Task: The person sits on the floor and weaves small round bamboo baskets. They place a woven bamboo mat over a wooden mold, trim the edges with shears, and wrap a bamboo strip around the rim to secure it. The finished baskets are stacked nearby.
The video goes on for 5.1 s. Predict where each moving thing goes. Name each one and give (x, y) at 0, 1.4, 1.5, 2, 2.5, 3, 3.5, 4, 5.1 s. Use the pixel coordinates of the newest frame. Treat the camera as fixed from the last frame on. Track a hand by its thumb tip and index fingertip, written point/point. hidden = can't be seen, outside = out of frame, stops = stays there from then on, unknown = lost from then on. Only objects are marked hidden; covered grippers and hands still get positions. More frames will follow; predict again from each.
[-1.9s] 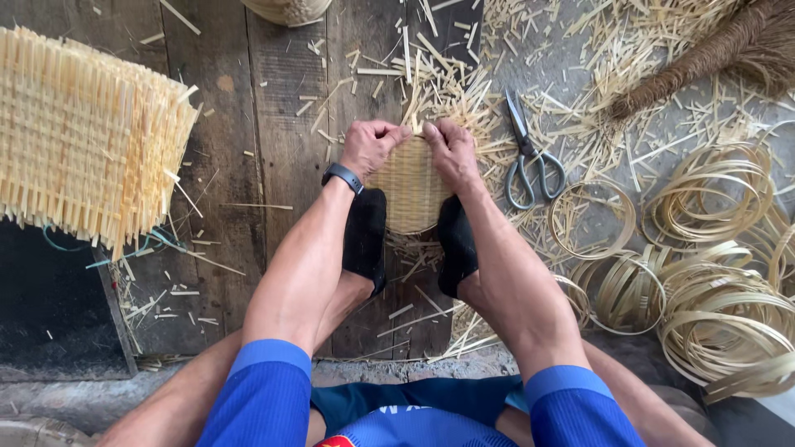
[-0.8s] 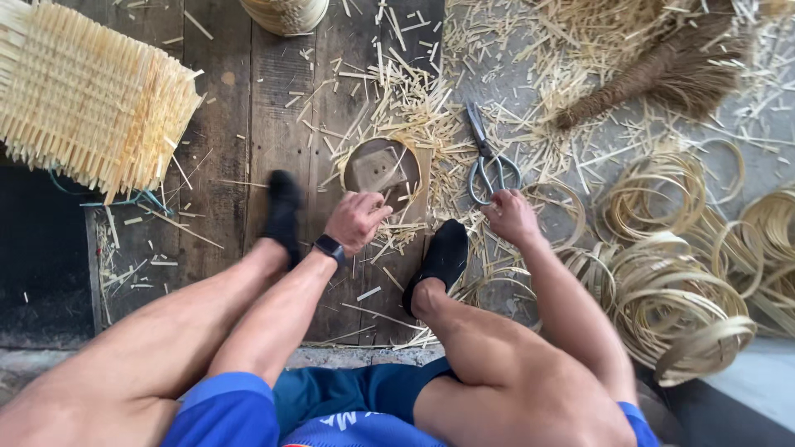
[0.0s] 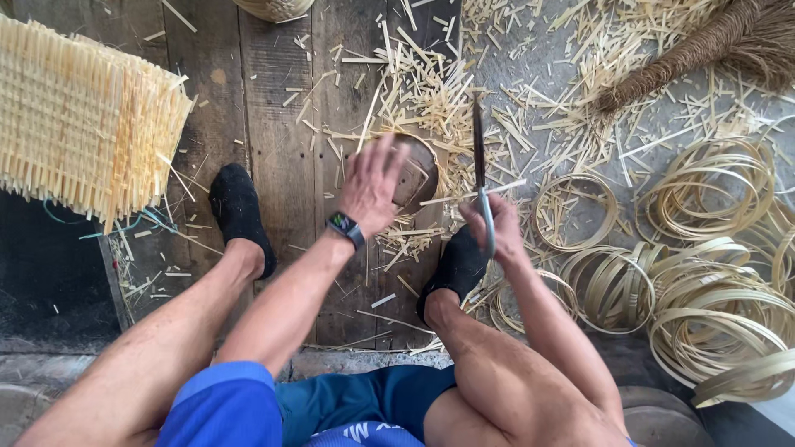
round wooden mold with block handle: (405, 171) (409, 175) (410, 173) (408, 180) (408, 182) (412, 179) (411, 179) (411, 181) (414, 195)
metal shears: (482, 186) (467, 172) (465, 169) (473, 175) (473, 171) (464, 170) (466, 169) (478, 169) (522, 136)
left hand: (389, 191)/(405, 145) (416, 204)/(396, 149) (409, 204)/(398, 149) (414, 212)/(411, 162) (419, 210)/(398, 150) (427, 210)/(418, 152) (412, 206)/(404, 146) (416, 213)/(418, 157) (393, 160)/(391, 158)
right hand: (460, 208)/(469, 215) (475, 194)/(498, 177) (489, 184)/(501, 175) (498, 194)/(508, 183) (485, 191)/(510, 173) (475, 190)/(499, 170) (495, 182)/(503, 176) (499, 183)/(514, 184) (442, 176)/(447, 175)

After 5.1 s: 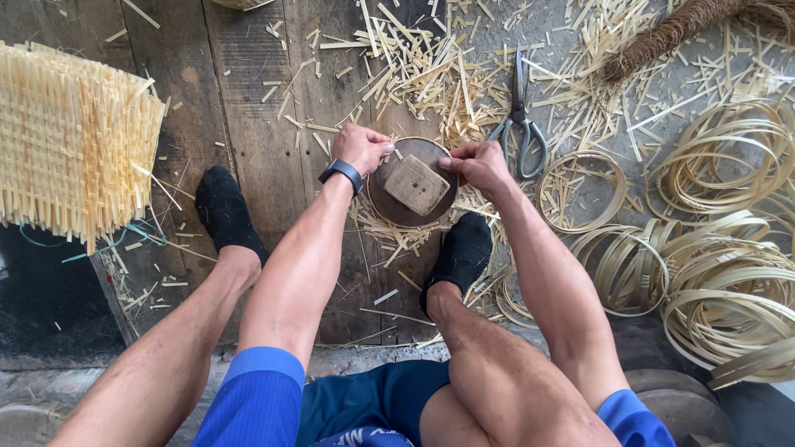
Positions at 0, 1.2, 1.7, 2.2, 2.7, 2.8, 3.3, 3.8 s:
round woven bamboo basket: hidden hidden (407, 192) (372, 175) (357, 140) (363, 114) outside outside
round wooden mold with block handle: (414, 183) (414, 169) (432, 185) (468, 188) (456, 199) (459, 196) (458, 192) (455, 188)
left hand: (389, 147)/(388, 144) (394, 202)/(397, 204) (413, 179)/(407, 157) (338, 128)/(342, 139) (380, 184)/(386, 171) (371, 167)/(377, 153) outside outside
right hand: (442, 161)/(448, 160) (445, 191)/(449, 193) (425, 201)/(436, 187) (484, 196)/(476, 186) (473, 212)/(466, 205) (475, 209)/(465, 201) (475, 206)/(463, 195) (474, 202)/(460, 192)

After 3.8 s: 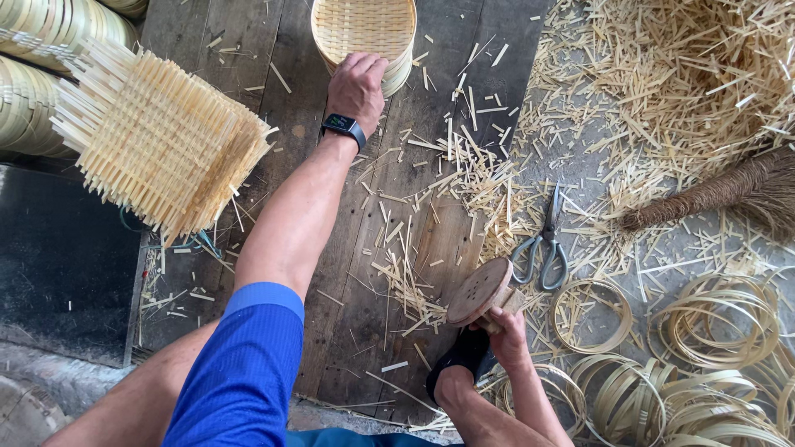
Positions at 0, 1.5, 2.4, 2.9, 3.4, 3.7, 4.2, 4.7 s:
round woven bamboo basket: (363, 22) (384, 35) stops
round wooden mold with block handle: (483, 293) (450, 264) (449, 245) (449, 245) (449, 245) (449, 245) hidden hidden
square woven bamboo mat: (152, 139) (152, 139) (159, 132) (228, 151) (339, 198) (434, 238) (438, 252) (437, 253)
left hand: (373, 70)/(384, 60) (427, 241)/(422, 231) (193, 176)/(190, 167) (248, 198)/(232, 165) unknown
right hand: (498, 310)/(485, 298) (498, 267)/(468, 263) (471, 285)/(463, 288) (470, 285)/(464, 288) (476, 282)/(469, 286) (507, 273)/(481, 271) (471, 266)/(474, 262) (469, 266)/(476, 265)

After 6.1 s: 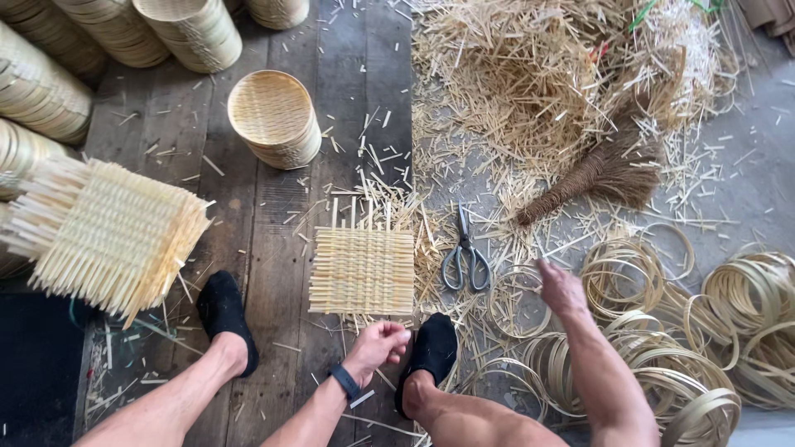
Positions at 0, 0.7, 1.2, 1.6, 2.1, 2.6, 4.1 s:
thin bamboo rim ring: (519, 300) (414, 360) (395, 333) (356, 314) (351, 283) (358, 284) (362, 289)
left hand: (406, 334)/(403, 332) (353, 247)/(363, 299) (347, 265)/(360, 283) (326, 265)/(321, 285) (299, 266)/(302, 272) (320, 286)/(314, 278) (326, 283)/(323, 279)
right hand: (548, 271)/(540, 262) (371, 302)/(369, 297) (388, 275)/(392, 269) (405, 271)/(395, 290) (391, 280)/(393, 281) (392, 285)/(397, 277) (396, 282)/(401, 283)

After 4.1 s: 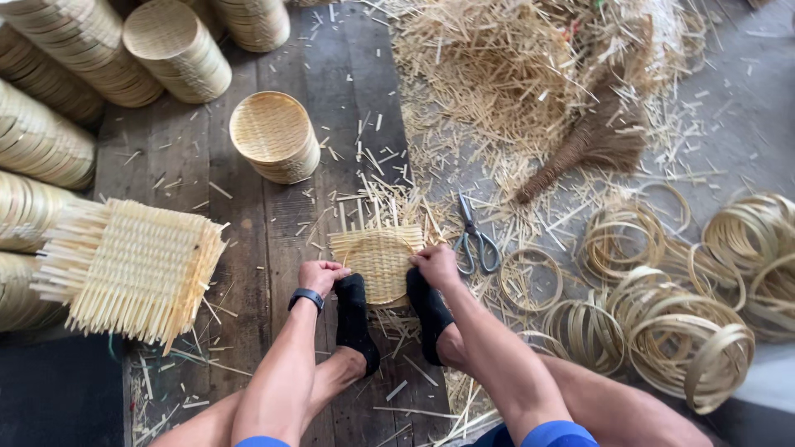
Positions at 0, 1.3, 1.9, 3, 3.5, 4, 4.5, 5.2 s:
metal shears: (471, 231) (471, 231) (471, 231) (471, 231) (470, 231) (468, 273) (436, 264) (440, 253)
square woven bamboo mat: (376, 262) (388, 258) (388, 252) (404, 255) (405, 257) (410, 252) (410, 245) (416, 244)
left hand: (344, 267)/(340, 264) (372, 228)/(368, 228) (367, 222)/(365, 224) (391, 295)/(393, 291) (401, 292)/(385, 237) (404, 279)/(391, 235) (409, 265)/(371, 239) (412, 267)/(380, 234)
right hand: (412, 256)/(416, 257) (381, 292)/(381, 307) (377, 226)/(379, 222) (498, 249)/(507, 257) (465, 262)/(484, 254) (465, 293)/(475, 291) (450, 287)/(463, 275) (454, 269)/(465, 260)

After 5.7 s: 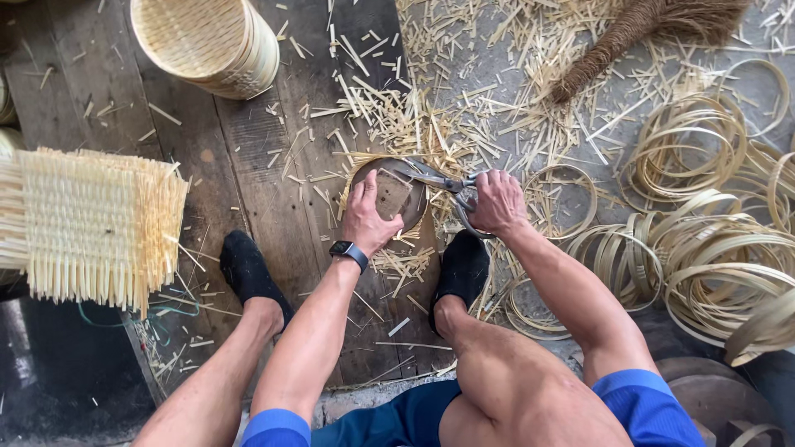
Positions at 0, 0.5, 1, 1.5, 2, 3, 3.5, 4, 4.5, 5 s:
round wooden mold with block handle: (390, 194) (387, 199) (386, 199) (385, 201) (389, 203) (383, 210) (382, 211) (390, 214) (397, 220) (397, 221)
metal shears: (455, 186) (448, 181) (452, 182) (445, 184) (441, 180) (447, 185) (442, 184) (482, 137) stops
left hand: (397, 214)/(371, 167) (391, 227)/(381, 174) (402, 224)/(367, 173) (412, 221)/(373, 179) (397, 231)/(375, 177) (392, 241)/(394, 197) (385, 243)/(400, 210) (368, 189)/(344, 177) (372, 190)/(370, 188) (367, 232)/(365, 227)
right hand: (467, 204)/(484, 179) (476, 185)/(486, 182) (471, 189)/(485, 180) (459, 196)/(478, 179) (458, 195)/(473, 174) (473, 192)/(483, 183) (470, 189)/(478, 185) (462, 182)/(475, 165) (421, 194)/(425, 194) (432, 223)/(434, 224)

